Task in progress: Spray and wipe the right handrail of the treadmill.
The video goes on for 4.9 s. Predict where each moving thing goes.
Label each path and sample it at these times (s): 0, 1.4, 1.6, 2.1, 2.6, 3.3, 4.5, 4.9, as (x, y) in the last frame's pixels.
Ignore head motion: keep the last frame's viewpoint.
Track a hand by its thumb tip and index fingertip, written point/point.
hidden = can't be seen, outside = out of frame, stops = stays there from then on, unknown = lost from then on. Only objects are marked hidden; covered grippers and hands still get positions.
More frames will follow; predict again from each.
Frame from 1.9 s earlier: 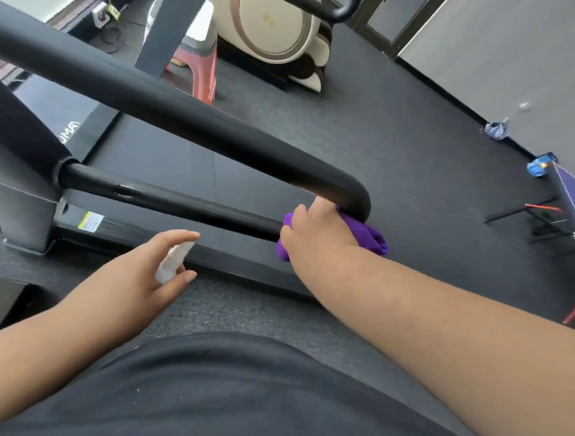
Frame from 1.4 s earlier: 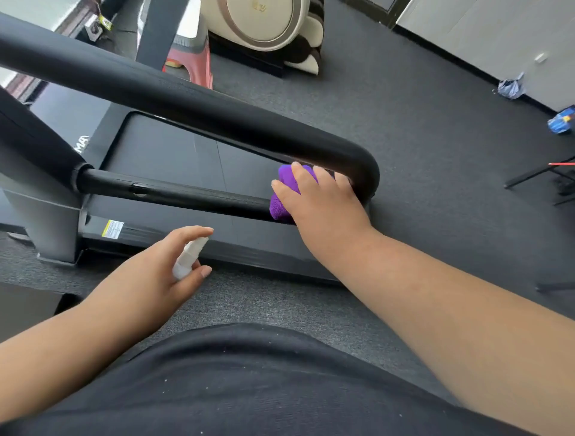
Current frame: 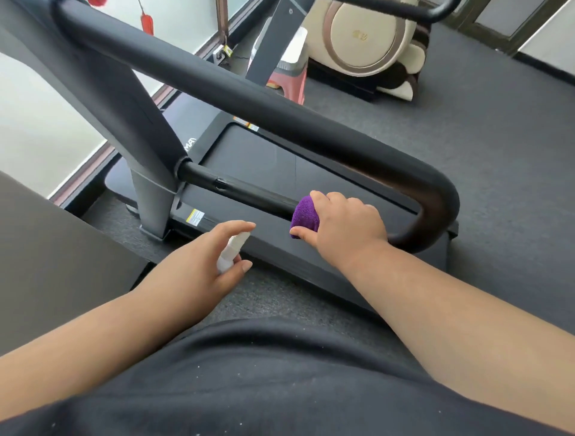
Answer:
small white spray bottle: (231, 253) (150, 225) (139, 211) (126, 207) (110, 217) (159, 204) (281, 239) (362, 298)
purple cleaning cloth: (307, 216) (198, 183) (232, 193) (190, 175) (198, 179) (257, 198) (318, 222) (333, 221)
left hand: (247, 266)/(251, 228) (175, 234)/(168, 194) (162, 222)/(155, 182) (150, 217)/(140, 177) (137, 229)/(127, 187) (179, 218)/(183, 180) (297, 254)/(309, 214) (372, 304)/(390, 271)
right hand: (292, 231)/(318, 195) (184, 180)/(208, 165) (221, 197)/(238, 176) (179, 180)/(203, 167) (186, 184)/(208, 166) (243, 208)/(265, 180) (310, 235)/(325, 196) (348, 249)/(335, 198)

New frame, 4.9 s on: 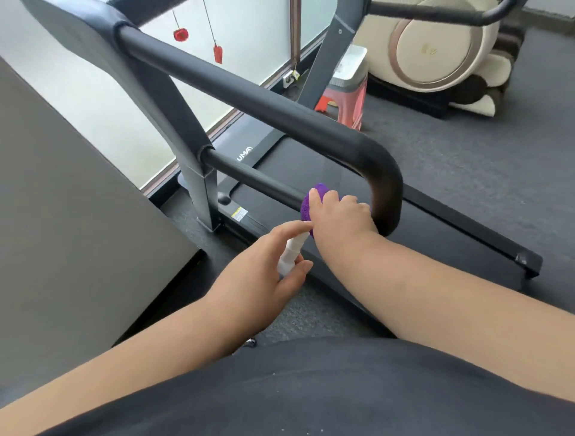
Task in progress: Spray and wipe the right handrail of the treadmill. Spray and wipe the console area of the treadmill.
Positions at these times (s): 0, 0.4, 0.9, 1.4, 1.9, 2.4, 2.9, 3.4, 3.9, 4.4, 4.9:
small white spray bottle: (291, 254) (290, 284) (282, 261) (498, 278) outside outside outside outside outside outside outside
purple cleaning cloth: (314, 204) (350, 217) (323, 280) (494, 280) outside (529, 7) outside outside outside outside outside
left hand: (307, 266)/(316, 230) (312, 291)/(315, 251) (298, 276)/(309, 236) (511, 291)/(544, 253) outside outside outside outside outside outside outside
right hand: (328, 233)/(318, 182) (335, 224)/(315, 199) (333, 297)/(330, 270) (489, 248)/(483, 227) outside outside outside outside outside outside outside

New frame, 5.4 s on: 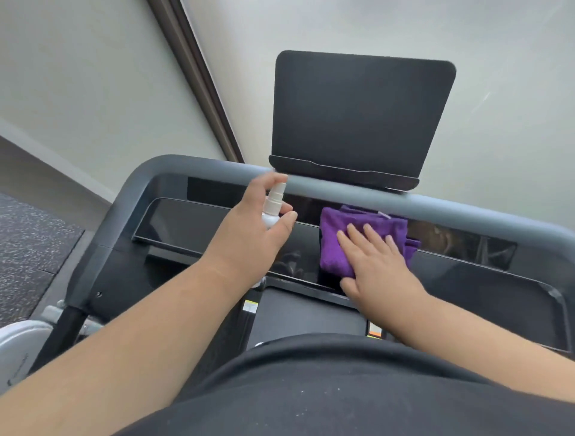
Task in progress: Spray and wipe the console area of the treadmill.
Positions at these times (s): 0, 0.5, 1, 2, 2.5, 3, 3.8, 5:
small white spray bottle: (272, 208) (233, 251) (198, 276) (131, 276) (100, 288) (93, 296) (82, 300) (90, 281)
purple cleaning cloth: (363, 241) (352, 251) (277, 234) (257, 241) (192, 222) (218, 237) (201, 237) (191, 238)
left hand: (291, 214)/(289, 178) (249, 252)/(242, 221) (217, 274)/(200, 245) (151, 277)/(134, 246) (122, 287)/(105, 258) (114, 297)/(96, 267) (105, 299)/(85, 272) (108, 283)/(95, 251)
right hand: (343, 278)/(340, 230) (315, 285)/(315, 248) (241, 269)/(241, 229) (232, 274)/(234, 236) (161, 260)/(164, 216) (198, 271)/(193, 228) (182, 266)/(177, 228) (169, 273)/(171, 234)

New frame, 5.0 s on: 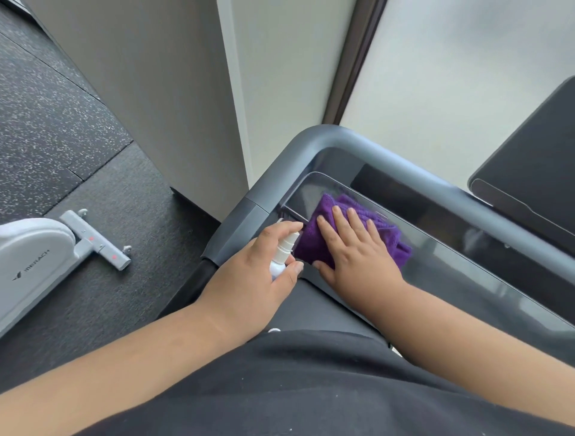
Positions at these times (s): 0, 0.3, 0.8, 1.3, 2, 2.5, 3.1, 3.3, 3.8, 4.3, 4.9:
small white spray bottle: (281, 257) (288, 254) (315, 259) (367, 254) (441, 290) (510, 346) outside outside outside outside outside
purple cleaning cloth: (352, 235) (333, 200) (337, 213) (437, 275) (473, 298) (511, 316) outside outside outside outside outside
left hand: (298, 266)/(301, 226) (305, 266)/(309, 227) (327, 270)/(342, 235) (377, 268)/(399, 236) (449, 308)/(482, 277) (515, 361)/(548, 330) outside outside outside outside outside
right hand: (315, 263)/(325, 219) (295, 216)/(308, 176) (305, 227)/(307, 195) (406, 274)/(405, 251) (423, 283)/(445, 251) (467, 311)/(464, 265) outside (554, 360)/(543, 313) outside outside outside

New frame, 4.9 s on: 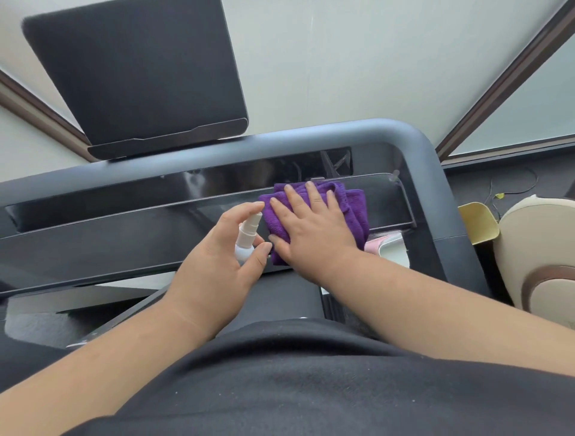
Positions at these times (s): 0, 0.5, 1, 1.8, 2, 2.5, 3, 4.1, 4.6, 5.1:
small white spray bottle: (245, 241) (165, 269) (17, 330) outside outside outside (42, 255) hidden hidden hidden
purple cleaning cloth: (314, 218) (254, 224) (153, 236) (22, 271) (37, 283) (0, 342) (43, 331) (274, 289) (397, 194) (409, 270)
left hand: (268, 249)/(266, 208) (192, 271)/(177, 232) (54, 322)/(17, 289) outside outside (19, 276)/outside (60, 262)/(42, 234) (277, 222)/(273, 190) (294, 218)/(293, 186) (351, 208)/(361, 187)
right hand: (270, 235)/(274, 196) (204, 275)/(210, 202) (116, 286)/(106, 222) outside (5, 333)/outside outside (20, 372)/(42, 314) (266, 316)/(259, 265) (414, 168)/(420, 152) (409, 275)/(407, 239)

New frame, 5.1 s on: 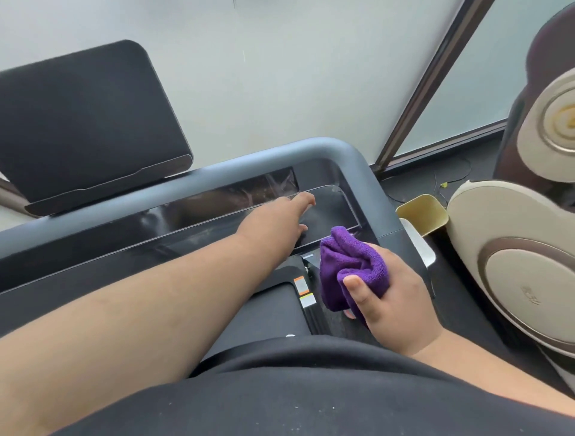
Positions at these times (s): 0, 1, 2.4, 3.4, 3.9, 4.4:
small white spray bottle: hidden (189, 293) (174, 305) (63, 364) outside outside
purple cleaning cloth: (350, 271) (257, 240) (272, 232) (123, 271) (127, 287) (42, 297)
left hand: (302, 222)/(308, 202) (211, 298)/(197, 261) (197, 308)/(182, 274) (87, 360)/(64, 327) outside outside
right hand: (349, 276)/(346, 244) (210, 274)/(216, 227) (228, 261)/(236, 218) (77, 317)/(86, 259) (79, 327)/(107, 265) outside/(25, 278)

